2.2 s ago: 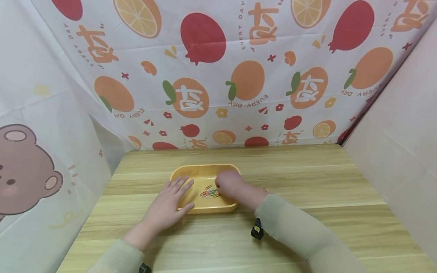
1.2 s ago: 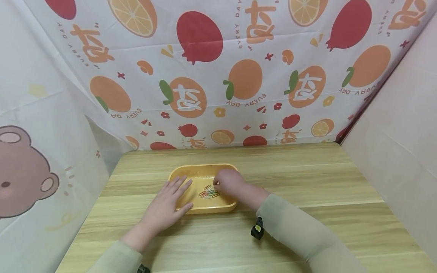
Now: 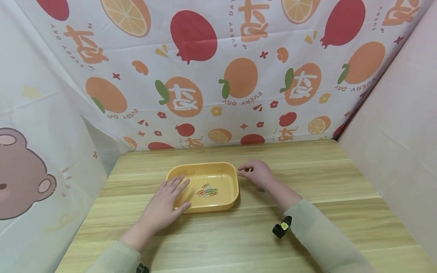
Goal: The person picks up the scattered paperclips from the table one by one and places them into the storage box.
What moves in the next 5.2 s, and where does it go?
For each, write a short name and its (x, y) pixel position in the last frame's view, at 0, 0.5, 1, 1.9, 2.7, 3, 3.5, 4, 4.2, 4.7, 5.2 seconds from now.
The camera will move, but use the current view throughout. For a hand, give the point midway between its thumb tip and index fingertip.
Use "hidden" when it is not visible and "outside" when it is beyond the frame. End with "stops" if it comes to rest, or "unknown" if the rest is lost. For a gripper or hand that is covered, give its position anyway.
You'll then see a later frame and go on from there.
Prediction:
right hand: (226, 172) (243, 182) (249, 186) (250, 190) stops

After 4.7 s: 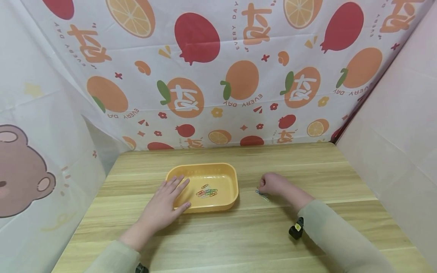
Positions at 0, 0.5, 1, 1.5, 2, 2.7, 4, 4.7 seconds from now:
orange paperclip: (258, 188) (259, 188) (259, 188) (259, 189) (260, 186) (257, 181) (222, 170) (210, 179)
right hand: (250, 191) (251, 191) (250, 191) (249, 190) (250, 189) (246, 184) (212, 173) (198, 180)

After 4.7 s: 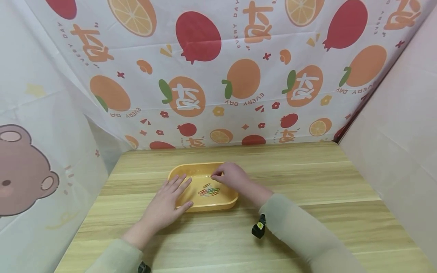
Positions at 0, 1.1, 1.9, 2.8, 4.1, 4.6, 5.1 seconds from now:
right hand: (200, 179) (205, 187) (200, 179) (225, 174) (249, 192) stops

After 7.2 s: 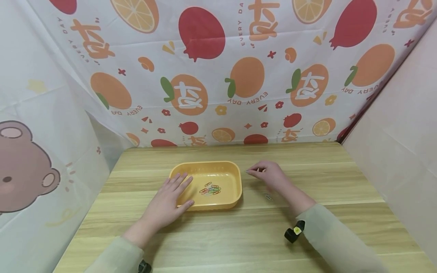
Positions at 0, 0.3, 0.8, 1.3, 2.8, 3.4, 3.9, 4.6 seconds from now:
blue paperclip: (247, 171) (236, 168) (215, 172) (205, 180) (203, 188) hidden hidden hidden
right hand: (236, 173) (225, 170) (204, 174) (195, 182) (192, 187) (197, 178) (220, 173) (250, 182)

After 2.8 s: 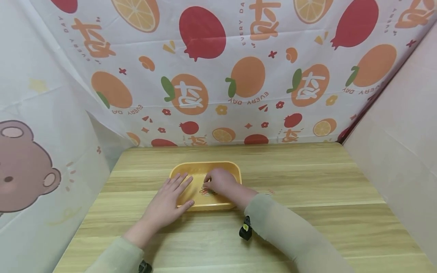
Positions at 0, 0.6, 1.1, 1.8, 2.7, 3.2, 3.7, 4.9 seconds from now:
right hand: (192, 187) (197, 178) (220, 172) (250, 182) (259, 190) (259, 192) stops

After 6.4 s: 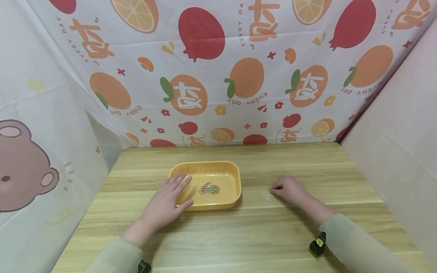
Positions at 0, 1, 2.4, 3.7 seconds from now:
red paperclip: (270, 190) (265, 183) (218, 172) (210, 186)
right hand: (259, 192) (253, 185) (206, 172) (199, 190)

